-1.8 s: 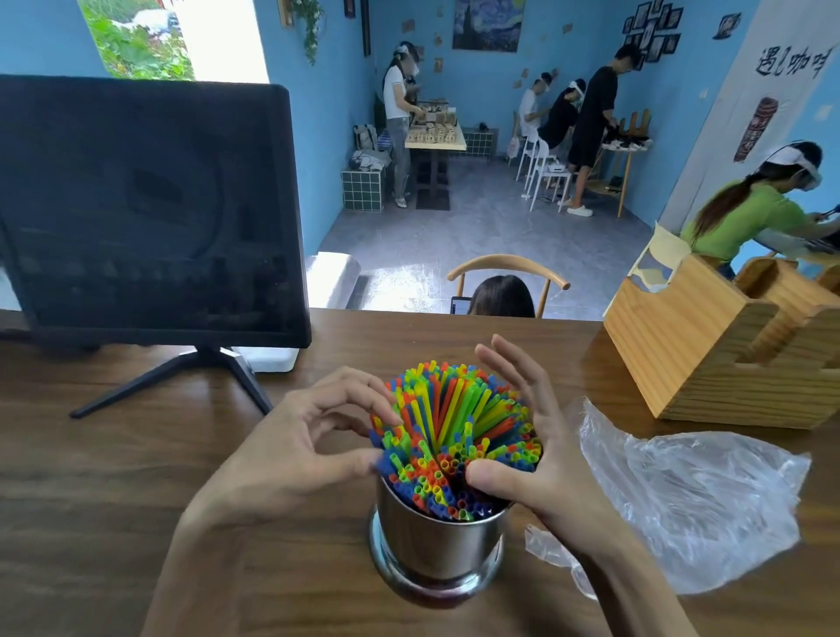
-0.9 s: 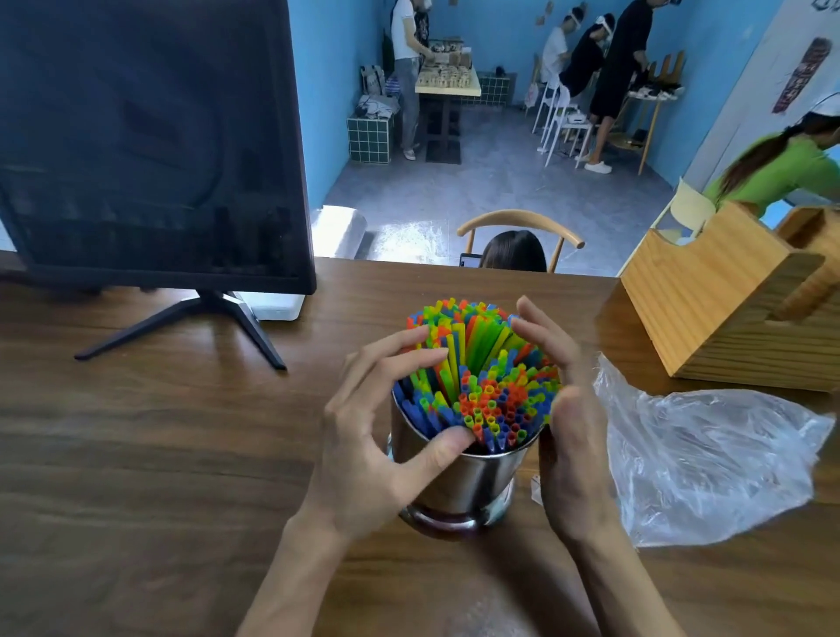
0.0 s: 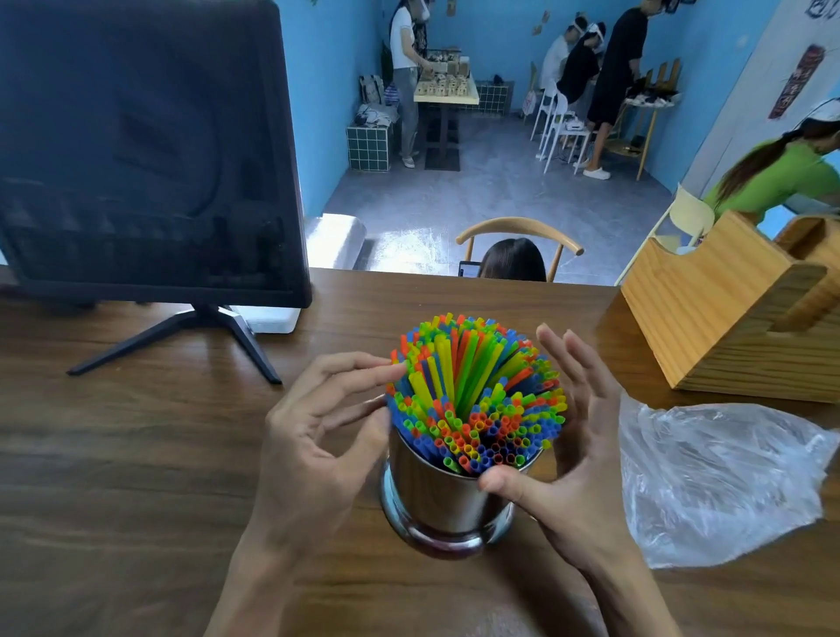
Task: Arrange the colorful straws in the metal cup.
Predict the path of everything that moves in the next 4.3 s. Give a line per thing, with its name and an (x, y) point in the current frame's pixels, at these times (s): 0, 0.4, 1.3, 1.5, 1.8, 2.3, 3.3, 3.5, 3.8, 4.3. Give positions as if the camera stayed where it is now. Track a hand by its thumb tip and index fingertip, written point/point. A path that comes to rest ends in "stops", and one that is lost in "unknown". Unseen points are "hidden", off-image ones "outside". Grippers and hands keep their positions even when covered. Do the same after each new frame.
blue straw: hidden hidden (402, 416) (380, 368) (368, 311) (477, 319) hidden hidden hidden hidden
left hand: (385, 407)/(401, 365) (381, 398)/(398, 362) (393, 393)/(390, 378) (350, 327)/(343, 319) (234, 235)/(234, 207) (311, 295)/(322, 273) (497, 297)/(482, 327) (496, 297)/(473, 324) (513, 290)/(483, 303) (492, 294)/(493, 281)
right hand: (478, 475)/(554, 331) (482, 476)/(548, 333) (482, 470)/(547, 335) (515, 440)/(556, 329) (542, 396)/(572, 310) (616, 362)/(597, 342) (573, 336)/(513, 362) (595, 329)/(520, 356) (612, 317)/(541, 337) (606, 286)/(536, 309)

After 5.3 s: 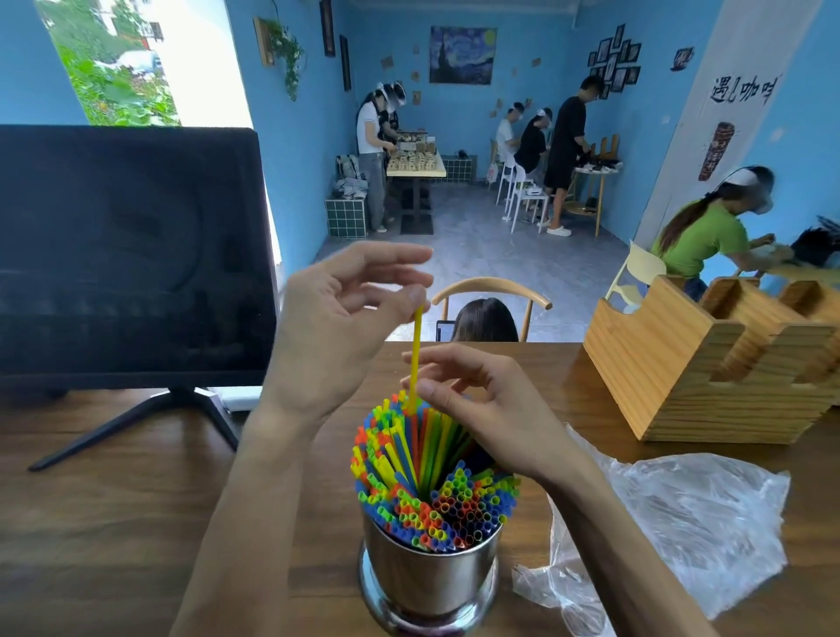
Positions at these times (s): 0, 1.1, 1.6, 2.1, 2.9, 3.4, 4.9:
small bunch of blue straws: hidden (438, 391) (457, 391) (433, 314) (477, 339) hidden hidden
left hand: (419, 291)/(421, 251) (435, 391)/(447, 399) (441, 375)/(455, 367) (435, 279)/(439, 261) (470, 432)/(443, 419) (416, 378)/(420, 393) (468, 370)/(469, 362)
right hand: (419, 382)/(405, 363) (470, 355)/(441, 369) (457, 364)/(458, 366) (448, 339)/(431, 318) (482, 272)/(479, 254) (431, 422)/(429, 415) (444, 321)/(452, 312)

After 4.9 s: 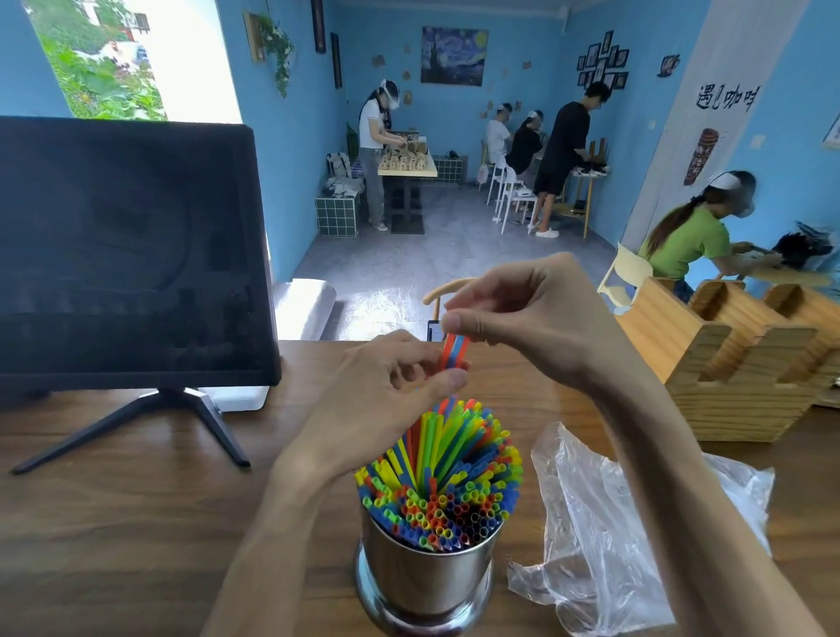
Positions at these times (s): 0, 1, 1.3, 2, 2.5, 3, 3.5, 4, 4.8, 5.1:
bunch of red and blue straws: (448, 365) (466, 302) (497, 325) hidden hidden hidden hidden hidden hidden hidden
red straw: hidden hidden hidden hidden (446, 391) (413, 288) (485, 338) hidden hidden hidden
left hand: (467, 370)/(467, 363) (398, 313)/(397, 300) (467, 403)/(464, 378) (418, 365)/(431, 358) (421, 364)/(430, 356) (426, 283)/(416, 271) (447, 404)/(436, 389) (449, 401)/(438, 368) (504, 514)/(487, 475) (495, 489)/(487, 466)
right hand: (445, 321)/(451, 312) (560, 284)/(545, 277) (536, 249)/(539, 217) (461, 412)/(440, 407) (447, 362)/(451, 381) (459, 327)/(432, 344) (516, 290)/(511, 274) (449, 362)/(444, 393) (469, 384)/(469, 405) (506, 308)/(500, 333)

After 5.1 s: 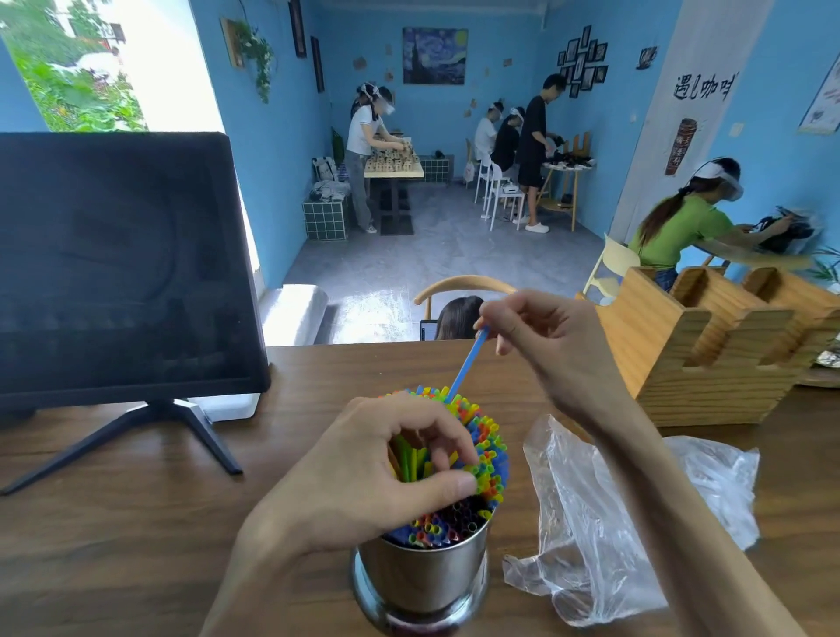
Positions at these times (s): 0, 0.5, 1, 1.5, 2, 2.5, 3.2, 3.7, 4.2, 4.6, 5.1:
blue straw: (465, 369) (466, 355) (409, 339) (489, 350) hidden hidden hidden hidden hidden hidden hidden
pair of yellow and green straws: hidden hidden hidden hidden hidden hidden (449, 368) (482, 295) (396, 309) (412, 337) hidden
left hand: (481, 483)/(473, 460) (471, 373)/(463, 360) (387, 290)/(338, 251) (449, 441)/(439, 438) (434, 390)/(433, 387) (441, 384)/(444, 388) (405, 355)/(418, 357) (459, 363)/(470, 351) (340, 288)/(347, 289) (415, 278)/(374, 205) (458, 423)/(450, 412)
right hand: (486, 304)/(481, 328) (460, 280)/(460, 313) (455, 371)/(429, 374) (505, 292)/(514, 248) (491, 349)/(482, 387) (469, 395)/(490, 442) (449, 342)/(454, 350) (501, 234)/(500, 210) (523, 338)/(526, 323) (432, 437)/(442, 428) (463, 362)/(455, 360)

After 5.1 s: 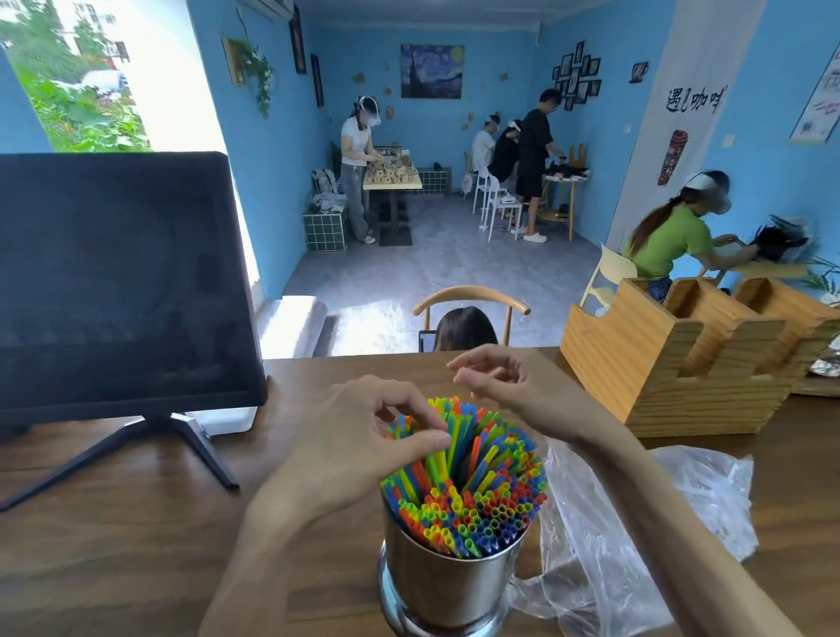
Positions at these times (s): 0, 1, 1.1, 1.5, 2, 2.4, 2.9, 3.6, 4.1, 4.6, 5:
bunch of yellow, red and green straws: hidden (453, 356) (455, 355) (494, 289) (411, 315) (409, 337) (430, 361) (438, 396) (442, 414) (443, 422) (444, 422)
red straw: hidden hidden hidden hidden hidden hidden hidden hidden (452, 393) (454, 304) (450, 303)
left hand: (451, 437)/(443, 425) (466, 372)/(482, 378) (470, 367)/(486, 373) (462, 349)/(480, 343) (378, 294)/(402, 285) (398, 283)/(416, 287) (441, 325)/(448, 318) (443, 370)/(444, 353) (473, 374)/(458, 361) (432, 244)/(417, 200) (374, 299)/(326, 286)
right hand: (457, 375)/(449, 373) (456, 298)/(450, 300) (444, 324)/(437, 297) (503, 250)/(512, 243) (492, 358)/(487, 348) (440, 403)/(453, 390) (415, 418)/(430, 425) (426, 431)/(444, 443) (430, 425)/(421, 406) (441, 418)/(435, 391) (534, 326)/(499, 285)

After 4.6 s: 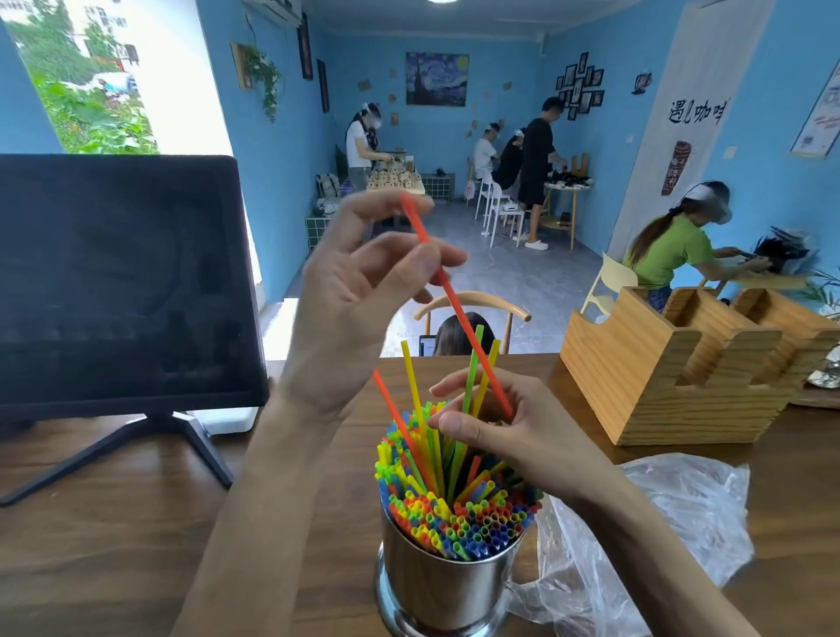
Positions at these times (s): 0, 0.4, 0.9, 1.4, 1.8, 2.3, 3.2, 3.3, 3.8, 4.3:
red straw: (457, 307) (453, 306) (507, 357) hidden hidden hidden hidden hidden hidden hidden
bunch of green, blue and yellow straws: hidden hidden hidden hidden hidden hidden hidden hidden (455, 384) (498, 272)
left hand: (437, 248)/(423, 206) (379, 301)/(333, 288) (373, 345)/(366, 308) (444, 421)/(464, 399) (426, 401)/(432, 388) (414, 417)/(432, 409) (413, 416)/(425, 404) (413, 416)/(427, 403) (430, 372)/(439, 349) (416, 349)/(425, 345)
right hand: (442, 420)/(436, 393) (534, 330)/(501, 290) (507, 324)/(560, 251) (448, 403)/(442, 334) (479, 391)/(461, 372) (449, 402)/(443, 404) (438, 416)/(436, 412) (436, 416)/(435, 414) (460, 343)/(459, 340) (586, 192)/(599, 178)

